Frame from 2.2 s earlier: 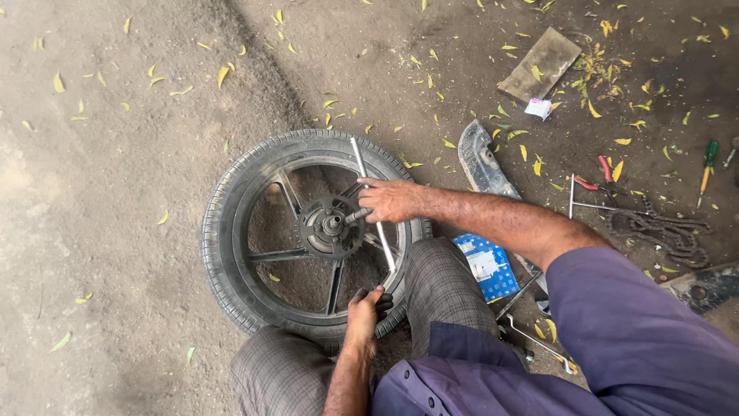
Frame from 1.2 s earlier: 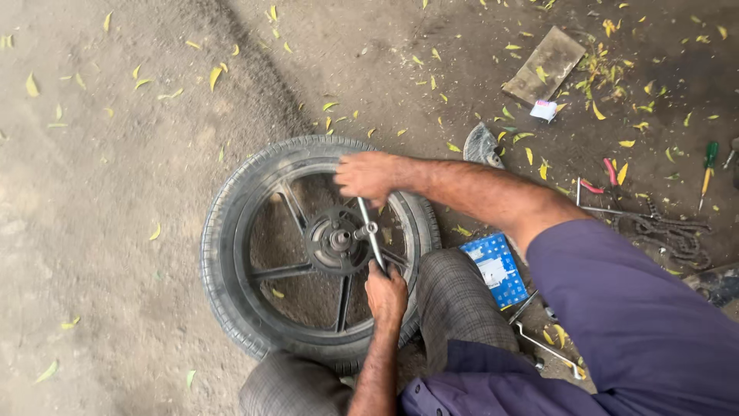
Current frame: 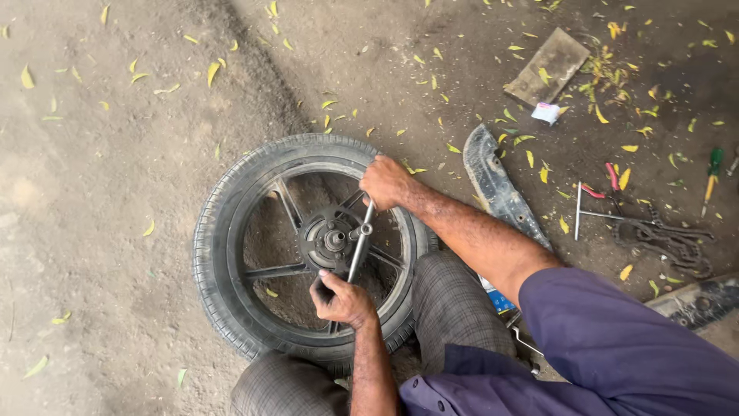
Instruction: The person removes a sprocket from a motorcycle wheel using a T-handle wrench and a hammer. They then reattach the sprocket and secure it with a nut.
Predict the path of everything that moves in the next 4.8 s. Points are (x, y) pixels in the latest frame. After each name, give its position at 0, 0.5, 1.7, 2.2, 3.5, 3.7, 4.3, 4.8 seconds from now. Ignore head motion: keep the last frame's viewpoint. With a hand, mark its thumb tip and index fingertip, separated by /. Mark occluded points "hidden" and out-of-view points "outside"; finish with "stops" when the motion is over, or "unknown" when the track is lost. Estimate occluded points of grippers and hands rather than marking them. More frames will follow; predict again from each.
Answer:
T-handle socket wrench: (365, 230) (367, 235) (350, 222) (327, 243) (342, 254) (339, 252) (340, 242) (337, 234)
left hand: (323, 271)/(328, 272) (300, 275)/(301, 271) (274, 234)/(261, 232) (304, 320)/(305, 314) (281, 287)/(302, 292) (277, 283)/(298, 291) (276, 232)/(284, 251) (272, 242)/(295, 229)
right hand: (370, 201)/(381, 192) (377, 209)/(393, 204) (358, 227)/(359, 220) (334, 241)/(321, 244) (357, 250)/(378, 226) (354, 247)/(373, 226) (355, 241)/(376, 229) (338, 244)/(336, 231)

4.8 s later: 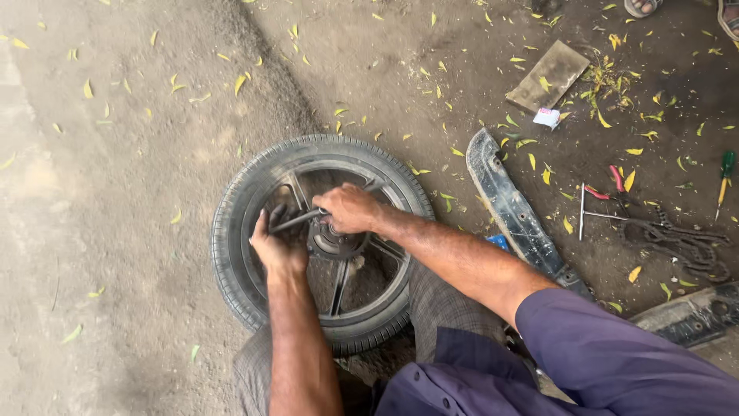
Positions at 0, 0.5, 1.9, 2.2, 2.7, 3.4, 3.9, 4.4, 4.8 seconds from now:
T-handle socket wrench: (322, 211) (338, 227) (350, 241) (345, 226) (339, 215) (330, 229) (334, 229) (337, 231) (340, 235)
left hand: (260, 214)/(282, 204) (327, 267)/(339, 259) (294, 203)/(295, 216) (311, 173)/(316, 172) (279, 227)/(297, 218) (305, 260)/(324, 248) (280, 265)/(295, 273) (287, 262)/(296, 273) (286, 257)/(293, 269)
right hand: (324, 221)/(323, 210) (348, 232)/(339, 234) (381, 260)/(394, 262) (361, 257)/(372, 263) (341, 223)/(327, 215) (342, 233)/(327, 237) (354, 217)/(357, 202) (360, 221)/(363, 202) (365, 228)/(368, 211)

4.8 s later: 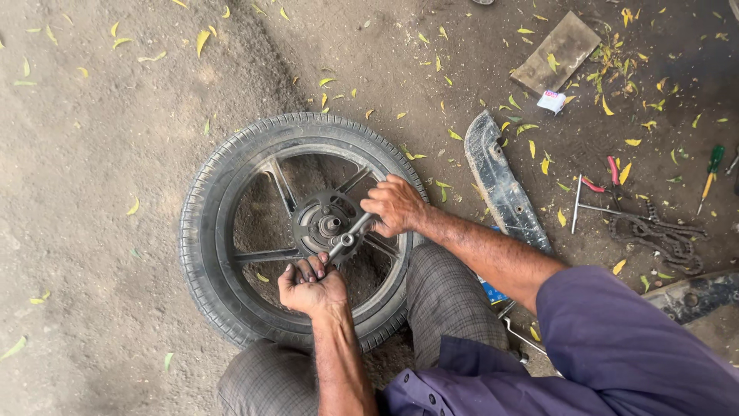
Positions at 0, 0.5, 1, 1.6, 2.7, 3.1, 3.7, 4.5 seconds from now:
T-handle socket wrench: (346, 239) (340, 233) (334, 195) (332, 212) (350, 205) (354, 185) (327, 215) (318, 218)
left hand: (288, 267)/(298, 282) (274, 252)/(292, 244) (261, 295)/(277, 270) (302, 243)/(309, 240) (272, 245)/(292, 241) (269, 186)/(286, 193) (286, 275)/(303, 255) (236, 250)/(252, 247)
right hand: (371, 229)/(375, 211) (348, 252)/(333, 231) (339, 205)/(333, 195) (338, 219)/(329, 203) (378, 188)/(377, 173) (376, 187)/(390, 175) (331, 217)/(324, 209) (347, 209)/(367, 196)

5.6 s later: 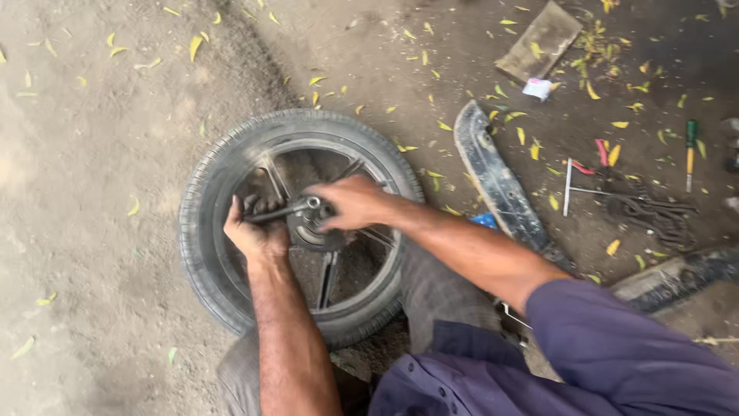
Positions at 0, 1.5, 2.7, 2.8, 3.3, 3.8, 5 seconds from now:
T-handle socket wrench: (313, 202) (347, 214) (343, 194) (343, 190) (355, 197) (455, 219) (558, 275)
left hand: (234, 198)/(251, 201) (351, 248)/(344, 246) (293, 243)/(309, 250) (293, 241)/(308, 248) (282, 219)/(296, 223) (321, 252)/(327, 246) (350, 295)/(331, 281)
right hand: (325, 232)/(314, 193) (353, 218)/(339, 213) (373, 206)/(381, 187) (375, 207)/(383, 188) (366, 207)/(374, 181) (410, 207)/(406, 183) (479, 329)/(486, 308)

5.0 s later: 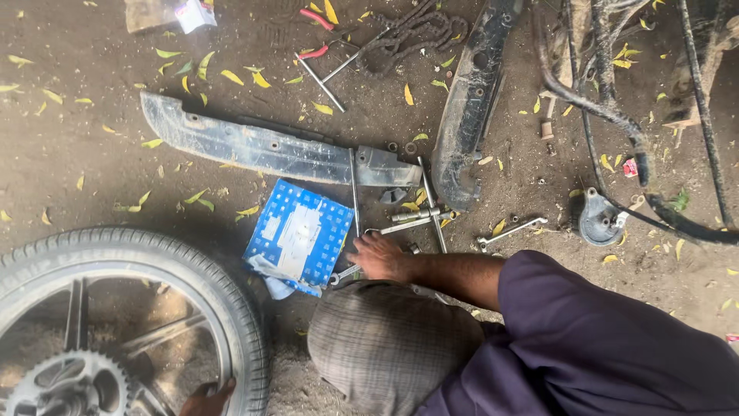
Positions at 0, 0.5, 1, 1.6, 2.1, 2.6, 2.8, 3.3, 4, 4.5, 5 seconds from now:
claw hammer with metal handle: hidden hidden hidden hidden hidden hidden hidden hidden (429, 220) (418, 97) (180, 292)
open-ended steel spanner: (349, 272) (349, 272) (349, 272) (349, 272) (302, 311) (251, 354) (211, 374) outside outside (14, 381) outside
right hand: (364, 275)/(354, 253) (336, 273)/(308, 224) (308, 247)/(280, 204) (307, 259)/(308, 248) (354, 318)/(356, 312) (386, 210)/(391, 203) (423, 271)/(425, 268) (416, 282)/(400, 268) (429, 227)/(434, 219) (394, 108)/(405, 73) (154, 301)/(151, 292)

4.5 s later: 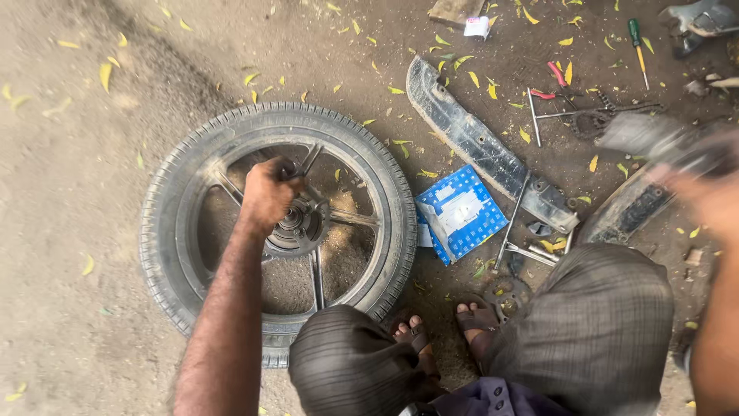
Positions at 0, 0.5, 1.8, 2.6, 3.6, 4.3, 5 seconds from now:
claw hammer with metal handle: (664, 156) (389, 190) (364, 245) (358, 264) (337, 233) (341, 208) (331, 208)
open-ended steel spanner: (289, 176) (241, 183) (254, 197) (238, 219) (244, 221) (235, 209) (207, 244)
left hand: (298, 180)/(300, 175) (258, 192)/(256, 179) (260, 199)/(259, 189) (253, 239)/(243, 230) (248, 227)/(235, 237) (241, 221)/(238, 217) (209, 233)/(196, 243)
right hand: (634, 154)/(663, 132) (375, 184)/(371, 179) (366, 249)/(376, 256) (351, 287)/(353, 267) (332, 253)/(340, 232) (335, 234)/(341, 210) (311, 207)/(320, 201)

